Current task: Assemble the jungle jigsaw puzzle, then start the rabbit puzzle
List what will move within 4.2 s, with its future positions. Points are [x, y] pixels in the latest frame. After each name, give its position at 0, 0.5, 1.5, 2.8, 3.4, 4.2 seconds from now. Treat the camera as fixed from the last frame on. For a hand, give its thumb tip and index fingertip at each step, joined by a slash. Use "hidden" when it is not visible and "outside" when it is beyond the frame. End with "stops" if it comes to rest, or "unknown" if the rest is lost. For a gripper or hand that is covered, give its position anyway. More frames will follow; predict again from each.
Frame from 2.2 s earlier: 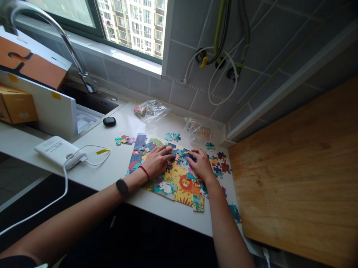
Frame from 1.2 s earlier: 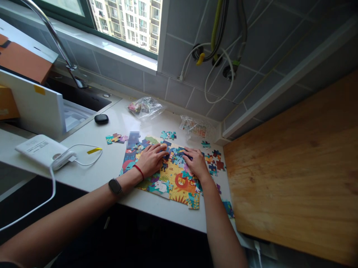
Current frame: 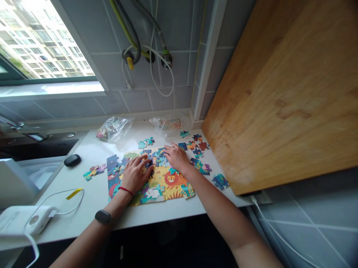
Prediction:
left hand: [151, 166]/[151, 161] [150, 165]/[151, 161] [149, 165]/[152, 162] [150, 165]/[151, 161] [149, 165]/[151, 162] [150, 161]/[152, 154]
right hand: [164, 155]/[159, 152] [165, 154]/[163, 145] [166, 154]/[162, 152] [167, 150]/[167, 151] [167, 150]/[166, 150] [160, 152]/[155, 152]

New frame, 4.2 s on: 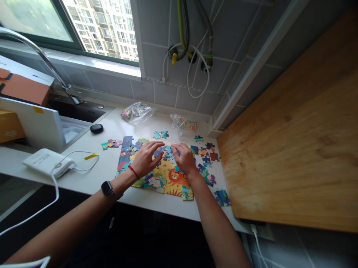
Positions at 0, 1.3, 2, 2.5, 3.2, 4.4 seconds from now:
left hand: [163, 152]/[165, 146] [154, 179]/[160, 172] [155, 180]/[158, 179] [155, 180]/[157, 180] [157, 183]/[159, 181] [157, 146]/[166, 146]
right hand: [173, 147]/[168, 145] [213, 183]/[212, 176] [225, 206]/[219, 189] [216, 189]/[220, 188] [193, 163]/[194, 161] [183, 139]/[185, 141]

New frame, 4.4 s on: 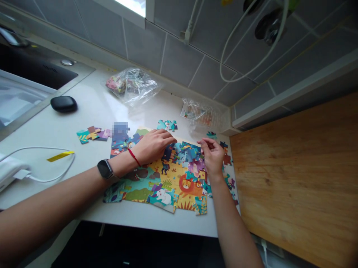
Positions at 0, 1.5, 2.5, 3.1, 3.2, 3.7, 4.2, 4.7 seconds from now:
blue edge puzzle piece: hidden [176, 142] [173, 147] stops
left hand: [165, 144]/[176, 144] [174, 150]/[179, 136] [172, 150]/[176, 144] [170, 157]/[173, 142] [170, 157]/[173, 142] [171, 157]/[174, 145] stops
right hand: [201, 139]/[201, 140] [181, 140]/[182, 140] [179, 144]/[178, 144] [176, 145]/[174, 140] [176, 145]/[174, 140] [176, 144]/[174, 140] [177, 144]/[174, 139] [187, 142]/[184, 140]

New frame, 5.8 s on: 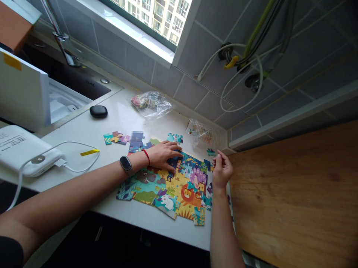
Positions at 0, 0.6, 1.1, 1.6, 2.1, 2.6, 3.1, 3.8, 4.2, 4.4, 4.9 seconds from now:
left hand: [175, 173]/[182, 158] [178, 170]/[182, 158] [178, 170]/[182, 158] [177, 169]/[181, 157] [176, 169]/[180, 158] [177, 169]/[180, 158] [177, 168]/[180, 157] [177, 167]/[180, 156] [177, 167]/[180, 156] [176, 167]/[180, 155] [173, 166]/[181, 155]
right hand: [218, 155]/[216, 151] [209, 170]/[206, 166] [208, 166]/[206, 157] [208, 167]/[208, 161] [205, 165]/[206, 163] [201, 168]/[203, 162] [203, 166]/[203, 162] [203, 166]/[205, 160] [203, 165]/[205, 160] [203, 165]/[205, 160] [215, 172]/[213, 166]

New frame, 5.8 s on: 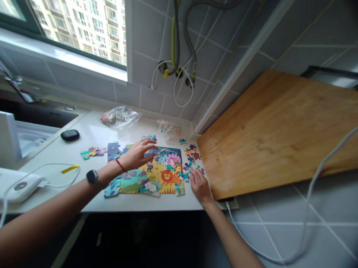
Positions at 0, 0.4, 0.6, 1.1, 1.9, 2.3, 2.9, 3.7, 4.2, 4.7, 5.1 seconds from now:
teal green puzzle piece: [185, 176] [185, 176] [185, 176] [189, 175] [167, 173] [166, 174] [167, 177] [167, 171] [165, 175] stops
left hand: [156, 154]/[158, 152] [147, 196]/[155, 187] [139, 192]/[146, 174] [155, 190]/[157, 180] [159, 190]/[160, 182] [158, 190]/[159, 184] [159, 181]/[159, 173] [167, 174]/[158, 175] [164, 171]/[156, 170] [161, 189]/[161, 180] [164, 192]/[163, 183]
right hand: [193, 175]/[187, 169] [189, 176]/[186, 170] [184, 180]/[182, 172] [191, 175]/[187, 173] [167, 168]/[166, 168] [166, 169]/[163, 171] [166, 170]/[164, 169] [170, 168]/[165, 165] [166, 174]/[165, 172] [167, 174]/[169, 173] [167, 175]/[163, 169]

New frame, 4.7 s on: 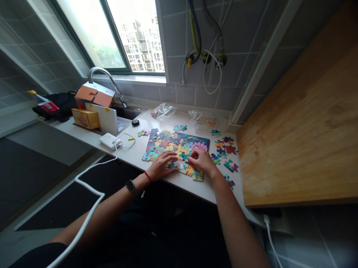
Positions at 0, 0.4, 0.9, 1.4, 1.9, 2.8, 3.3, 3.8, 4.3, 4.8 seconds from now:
left hand: [178, 168]/[179, 160] [180, 171]/[180, 163] [179, 171]/[179, 156] [180, 171]/[179, 159] [180, 171]/[178, 158] [180, 171]/[179, 157] [180, 171]/[178, 156] [177, 169]/[176, 154] [177, 169]/[178, 165] [175, 168]/[179, 168]
right hand: [188, 158]/[189, 158] [187, 159]/[185, 154] [188, 160]/[185, 155] [191, 151]/[187, 151] [188, 153]/[187, 151] [187, 163]/[186, 156] [189, 166]/[189, 159] [190, 167]/[190, 159] [185, 155]/[191, 154] [184, 156]/[190, 156]

